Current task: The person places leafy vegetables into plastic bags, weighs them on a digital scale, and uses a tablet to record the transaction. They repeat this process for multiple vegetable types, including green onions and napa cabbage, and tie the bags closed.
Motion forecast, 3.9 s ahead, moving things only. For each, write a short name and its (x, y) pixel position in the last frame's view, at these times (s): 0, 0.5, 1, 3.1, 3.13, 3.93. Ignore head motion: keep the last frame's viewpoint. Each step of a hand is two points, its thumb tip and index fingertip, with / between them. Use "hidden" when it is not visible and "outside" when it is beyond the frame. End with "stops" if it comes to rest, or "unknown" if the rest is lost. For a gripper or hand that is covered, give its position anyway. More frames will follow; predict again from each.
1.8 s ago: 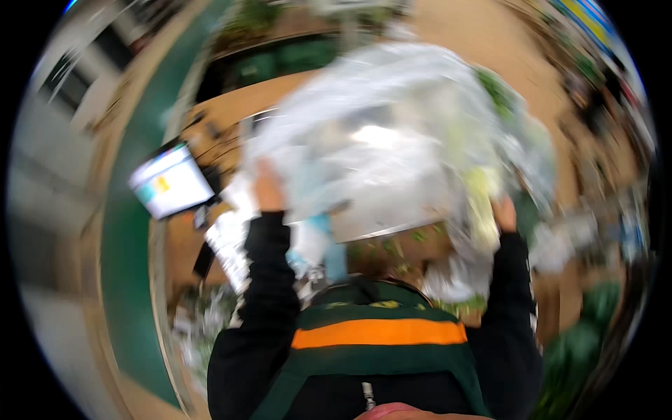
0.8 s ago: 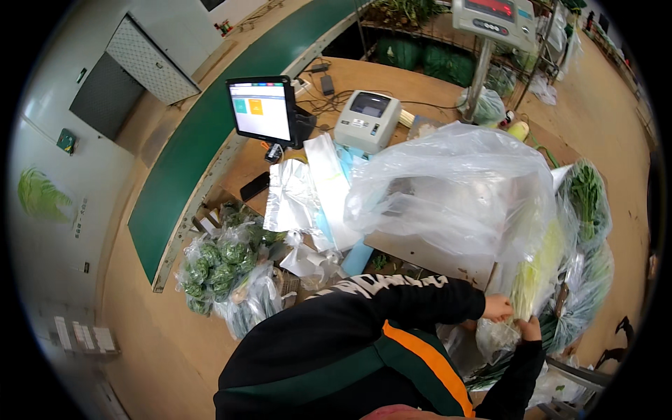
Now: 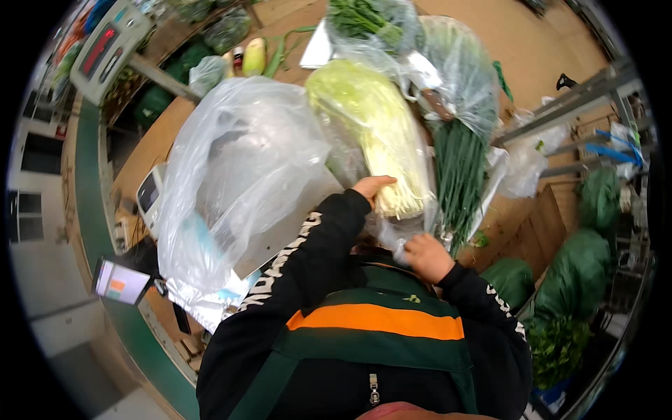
clear plastic bag: (239, 173) (239, 173) (239, 173) (239, 173) (239, 173) (224, 180)
bunch of yellow chives: (376, 142) (374, 148) (370, 156) (367, 110) (361, 127) (339, 101)
left hand: (395, 178)/(400, 179) (386, 176)/(396, 177) (383, 183)/(385, 187) (338, 116)/(350, 107) (350, 143)/(355, 138) (191, 248)/(181, 247)
right hand: (413, 263)/(412, 259) (413, 205)/(412, 196) (405, 189)/(401, 184) (370, 181)/(334, 178) (353, 170)/(324, 164) (195, 215)/(176, 172)

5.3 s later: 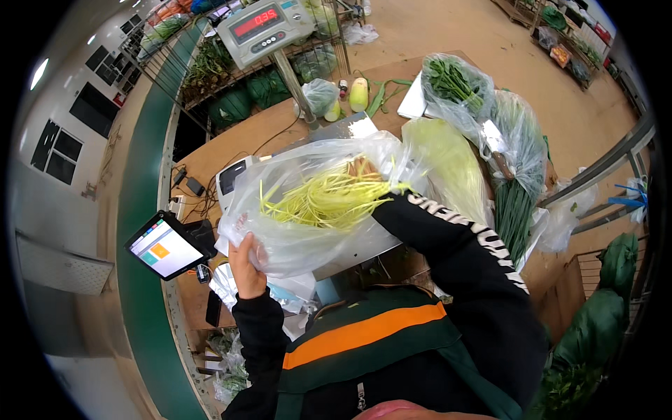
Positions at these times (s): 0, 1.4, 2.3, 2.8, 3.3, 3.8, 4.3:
clear plastic bag: (315, 205) (314, 198) (341, 210) stops
large bag of yellow chives: (449, 173) (449, 173) (449, 173) (449, 173) (449, 173) (449, 173) (458, 185)
bunch of yellow chives: hidden hidden hidden (460, 195) (464, 198) (467, 191) (479, 151)
left hand: (251, 233)/(244, 220) (224, 250)/(225, 231) (451, 261)/(457, 257) (473, 239)/(483, 223) (471, 251)/(476, 247) (482, 233)/(488, 224) (484, 240)/(485, 219)
right hand: (353, 197)/(350, 181) (379, 106)/(381, 97) (467, 230)/(478, 226) (463, 223)/(473, 227) (477, 230)/(485, 219) (488, 219)/(493, 221) (510, 176)/(512, 178)

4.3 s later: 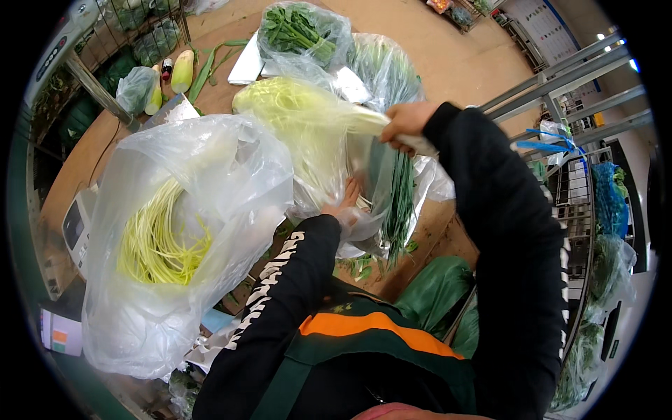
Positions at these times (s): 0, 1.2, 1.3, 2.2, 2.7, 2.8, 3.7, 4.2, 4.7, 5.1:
clear plastic bag: (178, 236) (178, 236) (178, 236) (169, 242) (125, 343) (106, 325) (89, 332) (112, 272) (105, 295) (92, 346)
large bag of yellow chives: (315, 152) (315, 153) (151, 203) stops
bunch of yellow chives: (331, 113) hidden hidden (146, 316) (156, 235) (147, 224) (73, 301) (103, 265) (101, 325) (89, 376)
left hand: (361, 208)/(357, 183) (361, 217)/(361, 209) (218, 319)/(194, 335) (111, 358)/(117, 352) unknown

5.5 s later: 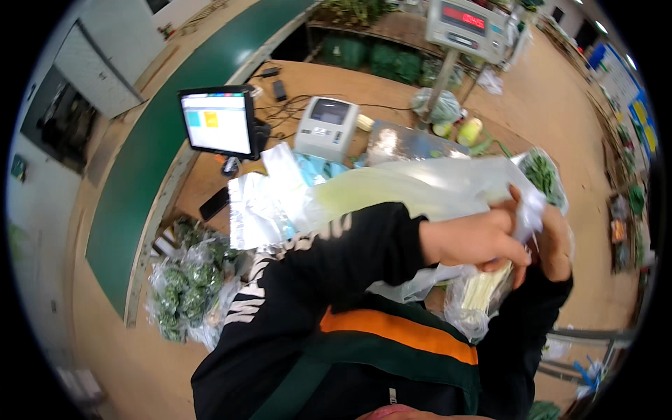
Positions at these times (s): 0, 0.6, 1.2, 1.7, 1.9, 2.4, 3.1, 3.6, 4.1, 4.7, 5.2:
clear plastic bag: (420, 194) (392, 203) (394, 221) (394, 221) (397, 219) (347, 191) (139, 190) (168, 136) stops
large bag of yellow chives: (478, 294) (478, 294) (478, 294) (478, 294) (478, 294) (478, 294) (478, 294) (478, 294) (488, 260) (536, 266) (546, 269)
left hand: (521, 264)/(521, 258) (459, 213)/(459, 236) (325, 157)/(328, 160) (320, 160)/(321, 165) (358, 191)/(355, 190) (301, 183)/(309, 168) (153, 198)/(153, 198) (297, 294)/(295, 289) (437, 277)/(464, 244) (568, 156)/(568, 161) (587, 179)/(585, 183)
right hand: (529, 246)/(514, 204) (514, 225)/(494, 214) (514, 248)/(517, 242) (503, 240)/(507, 230) (458, 254)/(469, 225) (415, 217)/(424, 185) (436, 236)/(436, 228) (471, 297)/(510, 285) (471, 342)/(477, 349) (591, 321)/(584, 328) (531, 353)/(530, 361)

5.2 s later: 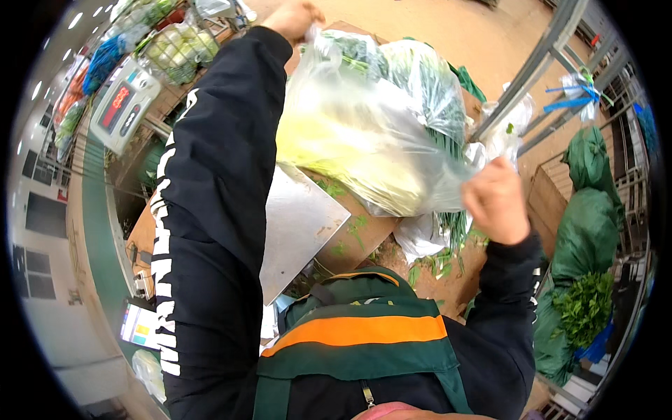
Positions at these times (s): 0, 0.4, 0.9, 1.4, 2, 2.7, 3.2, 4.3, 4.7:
large bag of yellow chives: (352, 142) (357, 138) (359, 146) (352, 156) (353, 162) stops
clear plastic bag: hidden hidden hidden hidden hidden (320, 336) (315, 334) (306, 367) (297, 398)
left hand: (312, 17)/(317, 21) (350, 30)/(354, 24) (325, 60)/(324, 45) (306, 308)/(311, 309) (321, 322)/(311, 320) (296, 344)/(295, 348) (303, 358)/(303, 362) (308, 408)/(311, 403) outside
right hand: (470, 194)/(480, 200) (410, 187)/(405, 180) (405, 162)/(413, 151) (405, 179)/(403, 175) (352, 303)/(347, 297) (357, 326)/(353, 320) (354, 326)/(350, 320) (327, 403)/(324, 402) outside

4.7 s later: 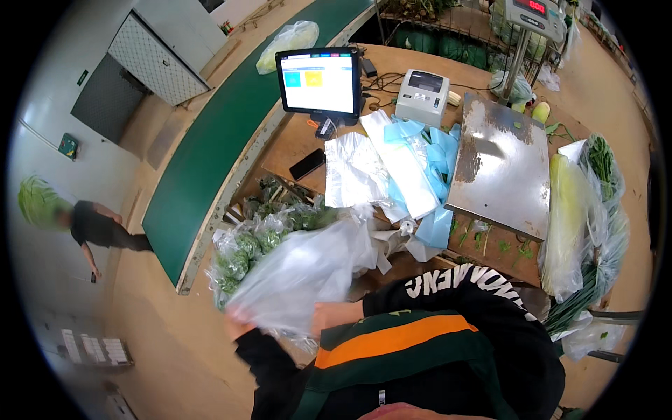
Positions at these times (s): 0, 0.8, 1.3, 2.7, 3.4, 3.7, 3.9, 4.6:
large bag of yellow chives: (565, 220) (565, 220) (564, 221) (554, 223) (554, 221) (555, 223) (554, 225) (551, 258)
clear plastic bag: (304, 273) (447, 109) (500, 163) stops
bunch of yellow chives: hidden hidden hidden (555, 232) (559, 227) (558, 229) (563, 227) (581, 205)
left hand: (226, 314)/(232, 311) (380, 145)/(395, 128) (512, 139)/(518, 123) (533, 300)/(550, 291) (552, 282)/(560, 276) (553, 294)/(557, 290) (554, 288)/(563, 280) (551, 285)/(558, 270)
right hand: (318, 336)/(318, 328) (588, 160)/(591, 158) (568, 257)/(571, 253) (556, 277)/(560, 275) (560, 269)/(556, 272) (558, 275)/(559, 277) (563, 272)/(562, 269) (595, 254)/(595, 250)

